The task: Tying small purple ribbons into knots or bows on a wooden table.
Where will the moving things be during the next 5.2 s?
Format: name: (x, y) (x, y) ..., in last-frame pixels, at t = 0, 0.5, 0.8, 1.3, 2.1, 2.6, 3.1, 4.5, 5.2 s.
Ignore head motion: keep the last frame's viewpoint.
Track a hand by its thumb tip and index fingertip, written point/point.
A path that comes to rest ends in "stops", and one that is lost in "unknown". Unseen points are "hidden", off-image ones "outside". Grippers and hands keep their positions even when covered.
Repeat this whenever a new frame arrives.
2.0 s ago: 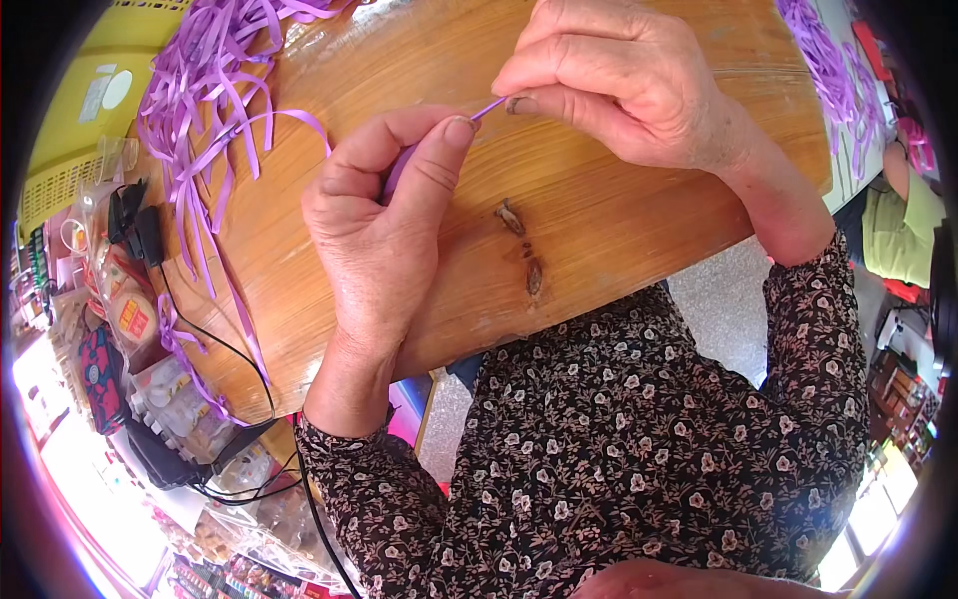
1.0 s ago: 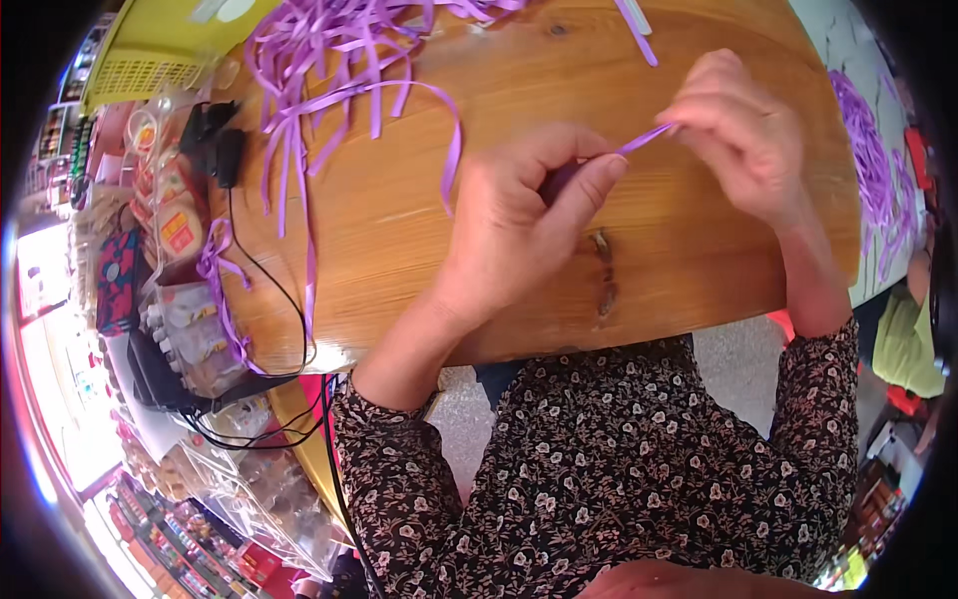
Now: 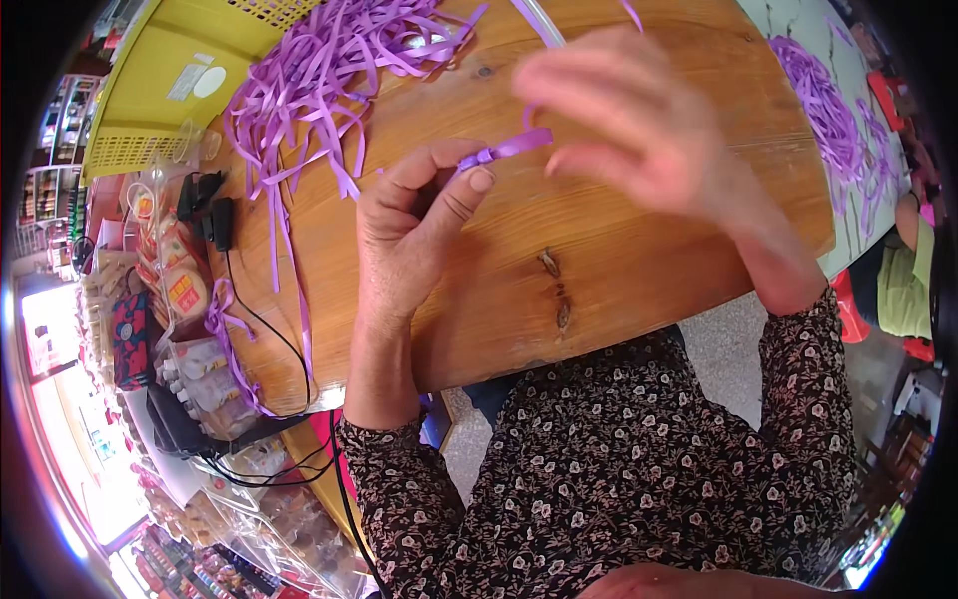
purple ribbon: (509, 147) (502, 186) (537, 125) (556, 87) (548, 183) (495, 280) (529, 235) (519, 259) (503, 236)
left hand: (482, 176)/(483, 152) (503, 192)/(506, 180) (395, 198)/(392, 193) (252, 267)/(256, 260) (277, 230)/(296, 228) (429, 232)/(420, 168) (487, 260)/(460, 167) (500, 261)/(500, 261) (474, 238)/(477, 218)
right hand: (560, 148)/(526, 85) (543, 190)/(527, 167) (686, 107)/(672, 89) (832, 64)/(824, 47) (837, 36)/(824, 10) (550, 205)/(507, 139) (523, 274)/(499, 246) (557, 261)/(531, 239) (513, 256)/(507, 236)

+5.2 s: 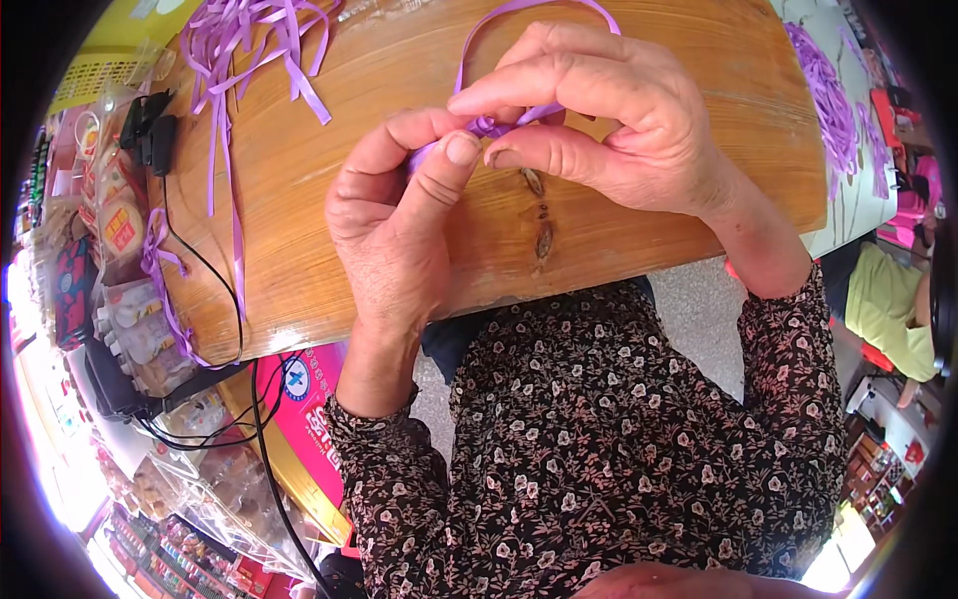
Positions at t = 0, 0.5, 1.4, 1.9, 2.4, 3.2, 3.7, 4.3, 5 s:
purple ribbon: (486, 126) (484, 137) (476, 125) (475, 120) (476, 137) (477, 136) (477, 133) (459, 60) (501, 35)
left hand: (447, 130)/(453, 108) (462, 144)/(467, 136) (458, 143)/(456, 120) (444, 138)/(451, 112) (433, 129)/(450, 103) (481, 150)/(462, 124) (496, 150)/(470, 117) (391, 71)/(408, 56) (463, 87)/(463, 61)
right hand: (499, 148)/(496, 116) (520, 137)/(507, 125) (522, 91)/(487, 66) (524, 89)/(484, 76) (518, 119)/(470, 72) (518, 133)/(485, 86) (491, 116)/(455, 87) (489, 151)/(475, 110) (517, 89)/(502, 67)

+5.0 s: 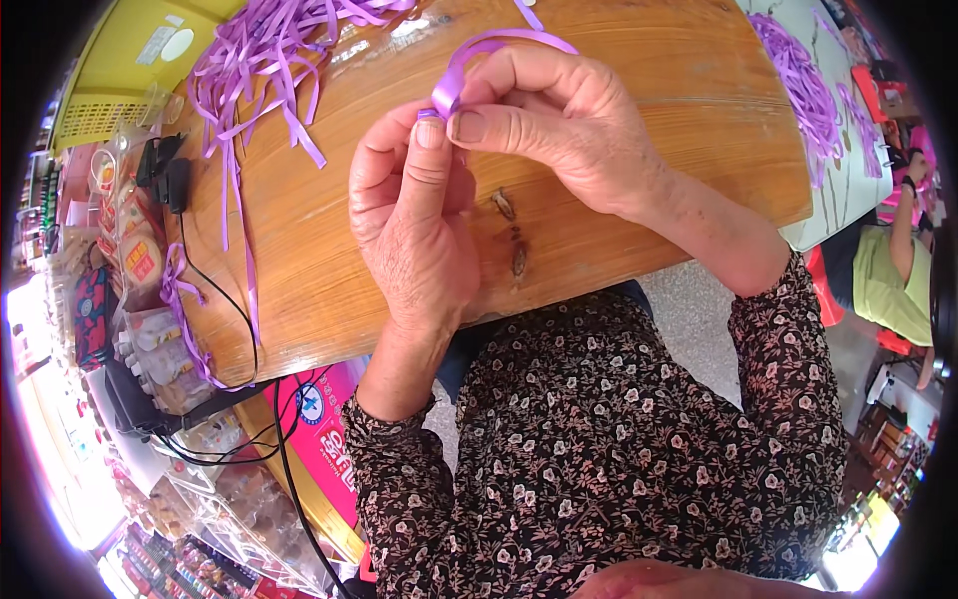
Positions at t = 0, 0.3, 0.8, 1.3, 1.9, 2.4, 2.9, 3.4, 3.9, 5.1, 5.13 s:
purple ribbon: (452, 82) (455, 86) (460, 82) (446, 91) (447, 181) (459, 173) (457, 145) (448, 124) (451, 120) (466, 141) (468, 140)
left hand: (426, 131)/(425, 107) (417, 124)/(421, 105) (435, 130)/(436, 106) (318, 140)/(332, 109) (366, 125)/(356, 91) (394, 127)/(398, 106) (414, 128)/(417, 104) (431, 137)/(417, 109) (433, 131)/(434, 106) (451, 155)/(444, 141) (448, 157)/(441, 143)
right hand: (469, 127)/(456, 110) (456, 143)/(449, 130) (467, 114)/(453, 95) (480, 95)/(447, 85) (473, 133)/(433, 116) (482, 113)/(453, 91) (474, 123)/(456, 103) (477, 123)/(458, 94) (483, 127)/(457, 97) (520, 129)/(494, 99) (516, 131)/(490, 102)

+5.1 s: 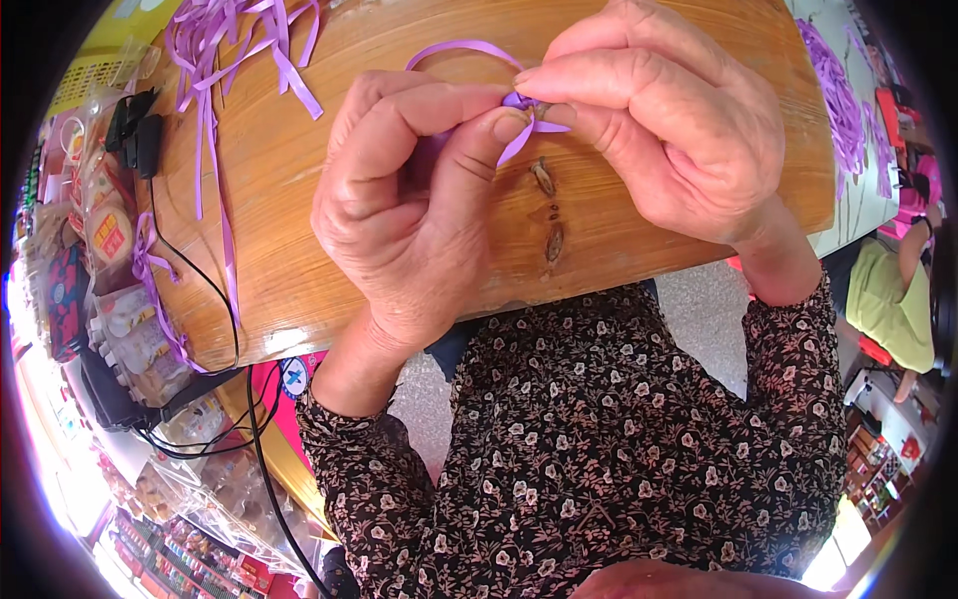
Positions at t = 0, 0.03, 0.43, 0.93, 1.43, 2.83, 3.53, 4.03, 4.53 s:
purple ribbon: (518, 102) (521, 102) (514, 93) (504, 107) (525, 120) (523, 108) (531, 112) (541, 141) (519, 122)
left hand: (490, 118)/(485, 99) (484, 120)/(480, 102) (483, 118)/(478, 98) (487, 126)/(480, 97) (500, 138)/(505, 113) (497, 128)/(513, 113) (515, 131)/(529, 109) (535, 152)/(538, 132) (550, 179)/(539, 152)
right hand: (596, 98)/(573, 54) (587, 99)/(565, 57) (549, 87)/(534, 34) (569, 121)/(541, 71) (592, 136)/(563, 89) (576, 109)/(544, 71) (589, 109)/(556, 61) (579, 137)/(563, 101) (601, 200)/(574, 146)

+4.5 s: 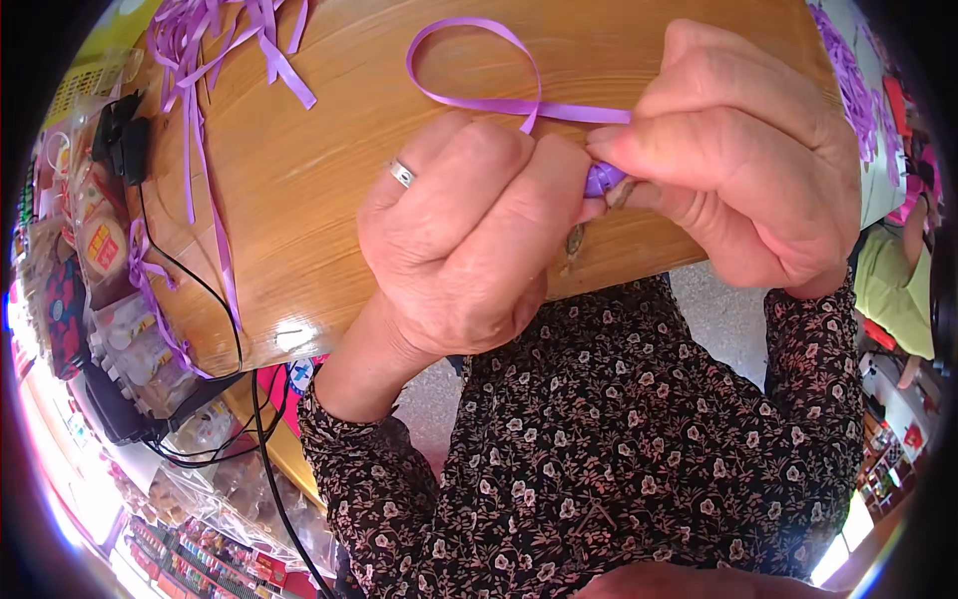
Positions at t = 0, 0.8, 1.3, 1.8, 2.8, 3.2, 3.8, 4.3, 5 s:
purple ribbon: (539, 111) (561, 120) (557, 116) (556, 115) (562, 116) (523, 86) (524, 80) (510, 73) (531, 70)
left hand: (574, 175)/(562, 145) (552, 129)/(551, 110) (530, 128)/(526, 103) (529, 132)/(525, 107) (510, 136)/(538, 107) (514, 108)/(505, 100) (497, 106)/(518, 86) (465, 89)/(515, 86) (544, 160)/(537, 144)
right hand: (631, 199)/(603, 140) (617, 149)/(607, 79) (606, 112)/(568, 42) (626, 116)/(610, 65) (586, 112)/(589, 139) (594, 112)/(556, 99) (559, 89)/(525, 56) (545, 98)/(498, 52) (562, 166)/(579, 181)

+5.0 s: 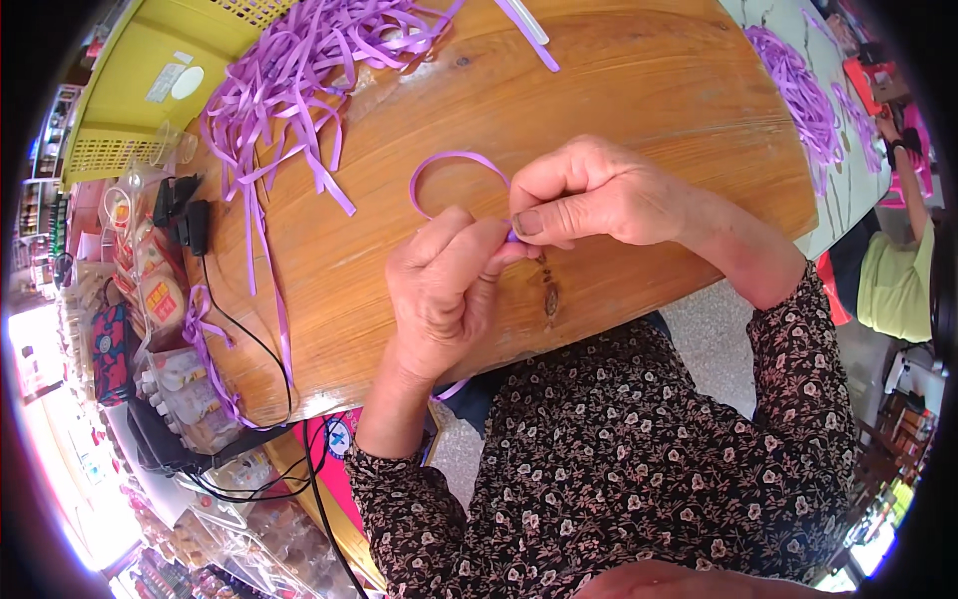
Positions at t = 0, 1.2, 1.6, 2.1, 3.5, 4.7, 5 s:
purple ribbon: hidden hidden hidden hidden outside (533, 123) (444, 219)
left hand: (519, 241)/(512, 231) (403, 185)/(403, 182) (437, 176)/(432, 175) (473, 180)/(465, 172) (501, 94)/(511, 72) (471, 102)/(460, 67) (568, 107)/(566, 103)

